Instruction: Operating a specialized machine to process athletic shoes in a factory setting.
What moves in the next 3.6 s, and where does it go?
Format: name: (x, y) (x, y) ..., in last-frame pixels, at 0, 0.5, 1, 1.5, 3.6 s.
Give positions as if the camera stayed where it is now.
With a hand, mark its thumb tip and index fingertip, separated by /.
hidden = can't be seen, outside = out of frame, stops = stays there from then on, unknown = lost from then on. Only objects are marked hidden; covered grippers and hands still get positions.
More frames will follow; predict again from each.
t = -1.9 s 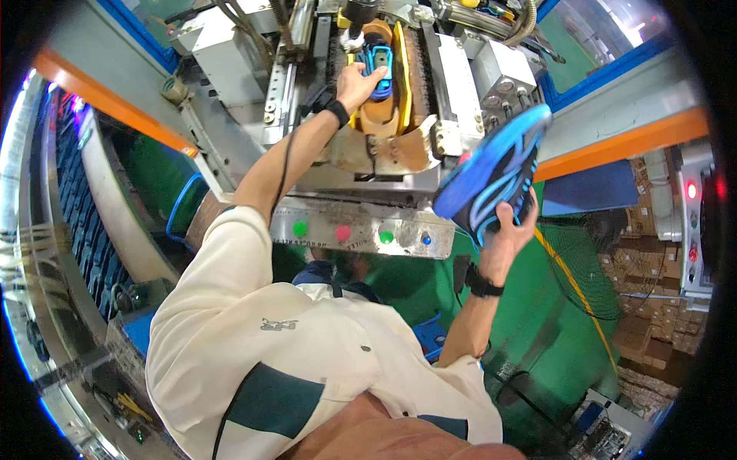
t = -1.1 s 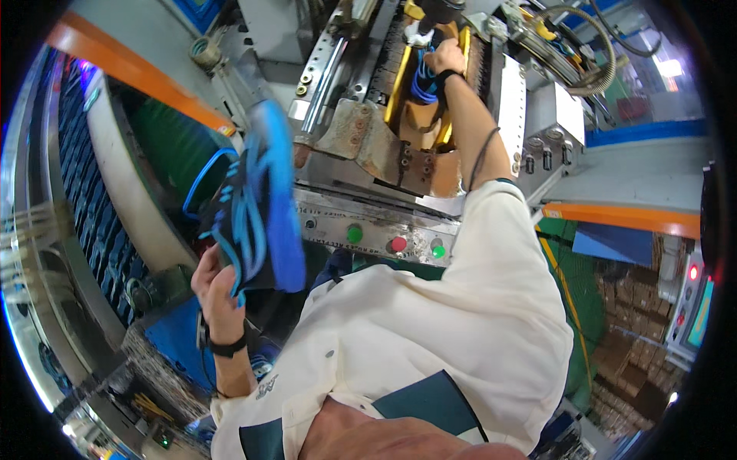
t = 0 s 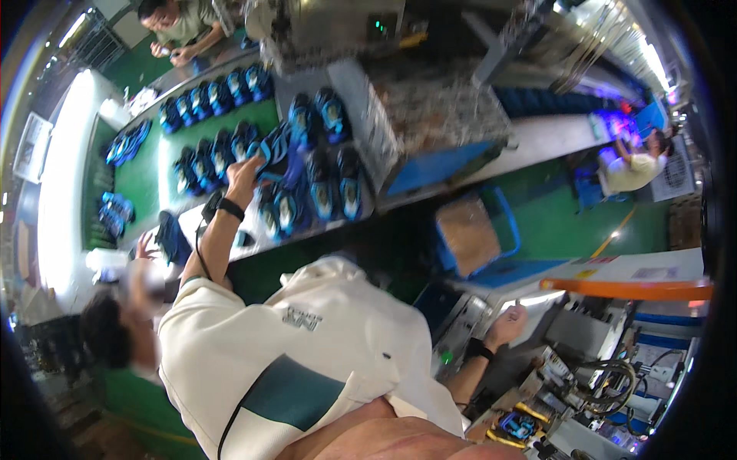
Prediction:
black and blue athletic shoe: (517, 426) hidden hidden hidden (527, 332)
black and blue athletic shoe: hidden outside outside outside (508, 413)
left hand: (261, 159)/(261, 161) (273, 147)/(261, 148) (271, 145)/(262, 149) (341, 112)/(367, 109) (529, 320)/(530, 316)
right hand: (513, 305)/(518, 303) outside outside outside (524, 416)/(519, 431)

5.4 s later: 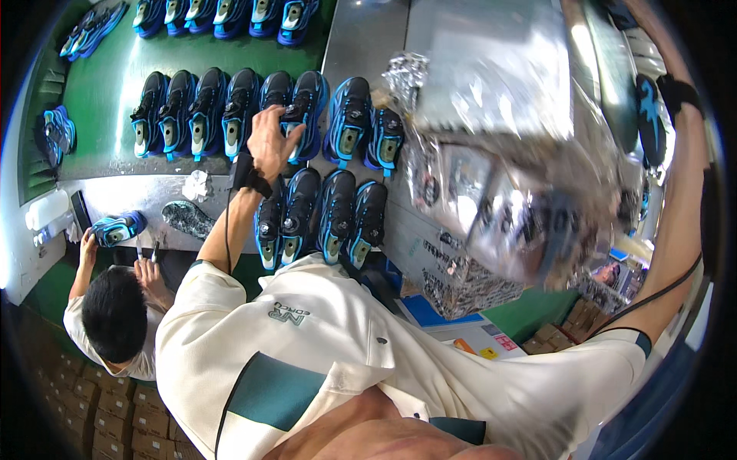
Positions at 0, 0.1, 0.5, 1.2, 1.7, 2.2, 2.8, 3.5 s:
black and blue athletic shoe: hidden hidden hidden hidden outside (389, 430) (420, 437) (405, 391)
black and blue athletic shoe: (648, 117) (648, 117) (642, 99) (519, 319) (401, 411) (320, 437) (374, 405) (376, 405)
left hand: (299, 128)/(283, 110) (307, 130)/(292, 101) (306, 127)/(296, 98) (522, 365)/(517, 375) (410, 440)/(417, 433) (383, 425)/(393, 419) (423, 411)/(422, 404) (385, 362)/(384, 355)

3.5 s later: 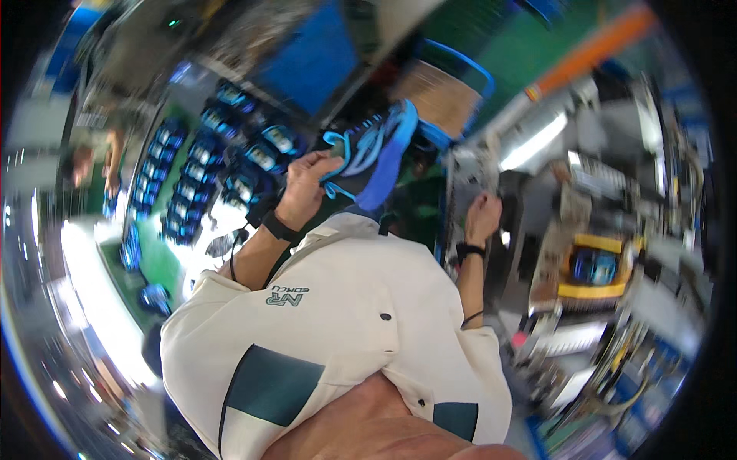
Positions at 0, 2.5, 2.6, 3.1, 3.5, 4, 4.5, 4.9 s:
black and blue athletic shoe: (371, 155) hidden hidden hidden hidden hidden hidden (172, 123)
black and blue athletic shoe: (594, 267) (594, 267) (594, 267) (594, 267) (585, 264) (514, 152) (397, 145) (278, 167)
black and blue athletic shoe: hidden (490, 143) (514, 177) (526, 382) (535, 404) (590, 264) (596, 268) (596, 268)
left hand: (337, 161)/(337, 157) (434, 146)/(471, 109) (460, 181)/(496, 138) (575, 334)/(575, 318) (597, 274)/(596, 266) (513, 137)/(521, 134) (369, 160)/(374, 148) (248, 188)/(250, 185)
right hand: (483, 198)/(486, 194) (493, 197)/(547, 179) (492, 216)/(555, 212) (515, 398)/(524, 406) (536, 416)/(536, 429) (607, 264)/(612, 278) (531, 214)/(535, 207) (485, 193)/(490, 186)

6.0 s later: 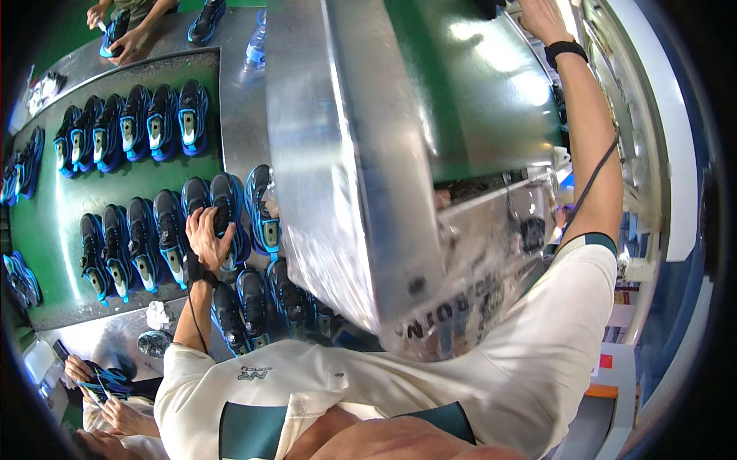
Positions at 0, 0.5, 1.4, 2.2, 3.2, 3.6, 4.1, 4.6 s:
black and blue athletic shoe: (229, 216) (229, 222) (229, 233) stops
black and blue athletic shoe: hidden hidden (476, 301) (486, 308) (480, 315) (483, 313) (487, 317) (477, 300)
left hand: (230, 226)/(214, 208) (222, 229)/(211, 210) (460, 343)/(477, 317) (454, 326)/(466, 306) (491, 340)/(506, 332) (486, 341)/(503, 331) (452, 334)/(465, 320) (441, 333)/(447, 322)
right hand: (524, 10)/outside (524, 16)/outside (488, 271)/(494, 252) (596, 213)/(597, 197) (499, 322)/(500, 314) (499, 320)/(502, 311) (519, 302)/(528, 285) (478, 299)/(497, 281)

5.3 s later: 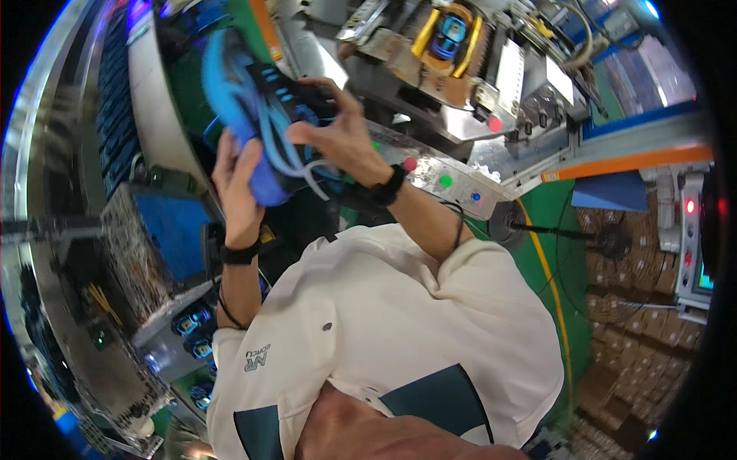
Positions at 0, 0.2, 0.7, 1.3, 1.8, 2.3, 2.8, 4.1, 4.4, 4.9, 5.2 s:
black and blue athletic shoe: (449, 34) (453, 30) (456, 26) (334, 36) (275, 185) (234, 368) (201, 397) hidden hidden hidden hidden
black and blue athletic shoe: (263, 115) (466, 71) (543, 120) (445, 42) (443, 34) hidden hidden hidden hidden hidden hidden
small white label: hidden hidden hidden hidden hidden hidden hidden hidden hidden (216, 377) (214, 344)
left hand: (256, 141)/(247, 119) (393, 46)/(392, 47) (455, 41)/(442, 32) (282, 121)/(280, 86) (276, 225)/(276, 223) (257, 375)/(258, 372) (206, 398)/(210, 397) (125, 436)/(119, 433) (107, 459)/(104, 457) (218, 380)/(217, 372) (219, 351)/(217, 343)
right hand: (292, 133)/(304, 88) (469, 92)/(486, 76) (553, 131)/(569, 131) (448, 29)/(465, 27) (364, 117)/(360, 113) (353, 115)/(352, 108) (379, 106)/(390, 104) (129, 246)/(120, 242) (125, 249)/(117, 248) (213, 368)/(208, 381) (213, 344)/(213, 343)

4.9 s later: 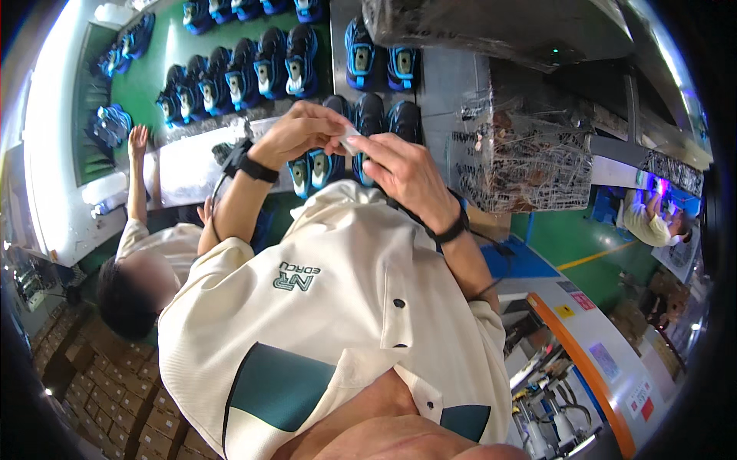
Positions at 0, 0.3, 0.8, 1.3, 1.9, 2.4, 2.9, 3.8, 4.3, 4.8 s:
small white label: (349, 139) (368, 99) (364, 68) (367, 79) hidden hidden hidden hidden hidden hidden
left hand: (338, 124)/(348, 129) (356, 97)/(365, 95) (363, 70)/(363, 72) (360, 73)/(358, 78) unknown
right hand: (370, 162)/(356, 141) (373, 105)/(372, 102) (366, 70)/(367, 71) (368, 81)/(376, 79) (504, 134)/(511, 126) (501, 146)/(509, 133) stops

